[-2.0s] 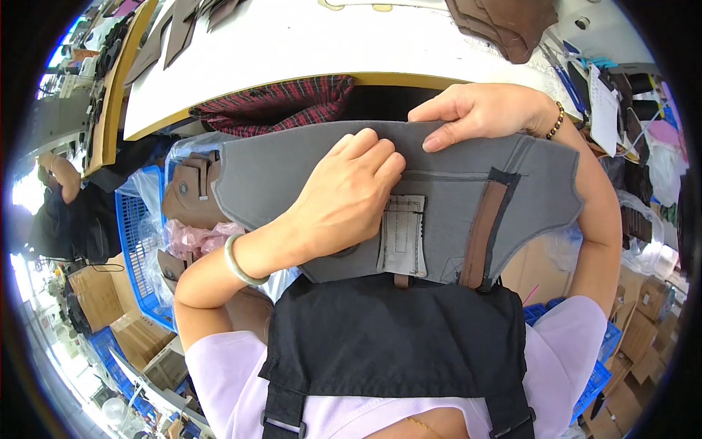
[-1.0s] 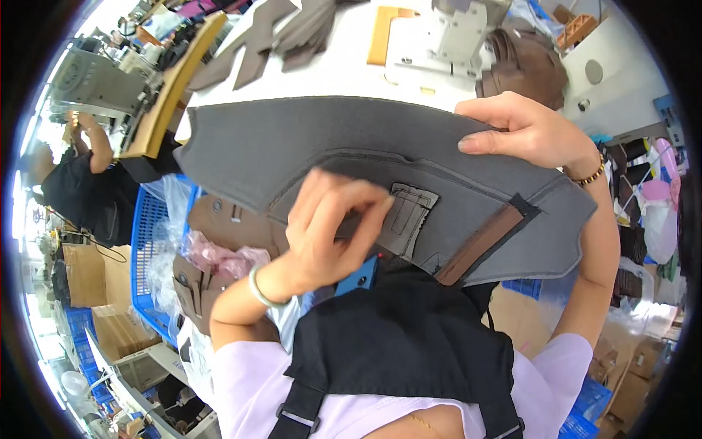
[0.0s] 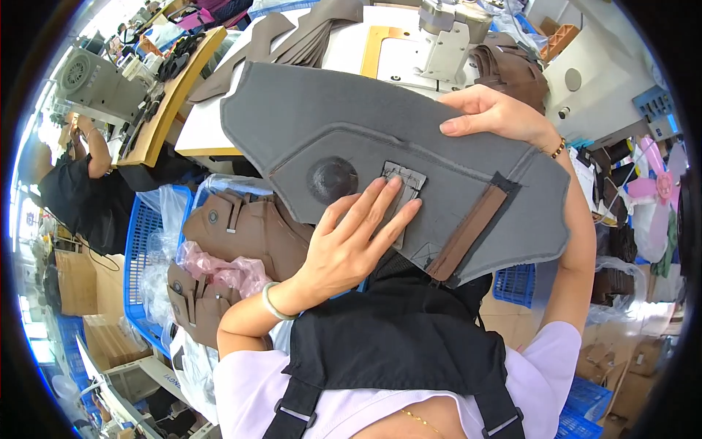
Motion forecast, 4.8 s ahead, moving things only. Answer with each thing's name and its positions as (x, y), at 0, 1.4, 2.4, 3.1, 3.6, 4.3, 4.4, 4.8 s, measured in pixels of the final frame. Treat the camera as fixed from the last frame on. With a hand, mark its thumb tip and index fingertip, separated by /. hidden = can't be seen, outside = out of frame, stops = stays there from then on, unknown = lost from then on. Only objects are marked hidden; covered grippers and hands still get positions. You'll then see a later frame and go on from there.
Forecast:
brown leather boot upper with grey lining: (406, 162) (402, 164) (377, 110) (370, 102) (371, 100) (366, 101) (364, 97) (334, 106)
left hand: (380, 228)/(409, 200) (378, 234)/(407, 199) (301, 157)/(348, 137) (290, 145)/(339, 127) (285, 138)/(336, 123) (285, 136)/(331, 121) (281, 130)/(326, 116) (249, 116)/(278, 115)
right hand: (444, 130)/(417, 118) (448, 139)/(423, 121) (430, 127)/(419, 99) (422, 127)/(412, 97) (421, 126)/(411, 96) (413, 130)/(407, 98) (409, 130)/(403, 97) (373, 139)/(367, 115)

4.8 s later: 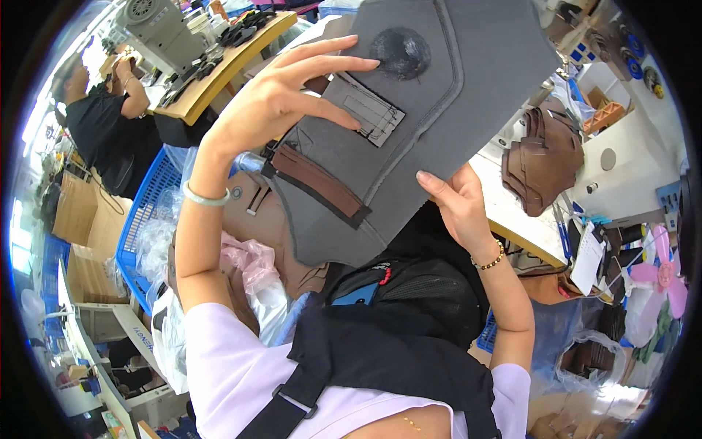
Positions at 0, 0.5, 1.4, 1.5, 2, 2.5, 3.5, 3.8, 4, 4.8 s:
brown leather boot upper with grey lining: (400, 130) (363, 145) (328, 52) (346, 57) (386, 69) (405, 78) (400, 78) (403, 79) (401, 82) (344, 70)
left hand: (319, 112)/(347, 121) (299, 116)/(317, 127) (325, 110)/(345, 75) (339, 110)/(357, 83) (326, 90)/(348, 70) (372, 93)/(395, 81) (372, 91)/(396, 85) (375, 91)/(400, 86) (372, 91)/(393, 81) (291, 59)/(300, 58)
right hand: (426, 171)/(425, 147) (382, 193)/(381, 172) (371, 159)/(369, 115) (397, 141)/(395, 105) (439, 99)/(420, 80) (433, 100)/(413, 84) (421, 100)/(401, 88) (423, 102)/(401, 93) (420, 104)/(399, 92) (444, 156)/(432, 149)

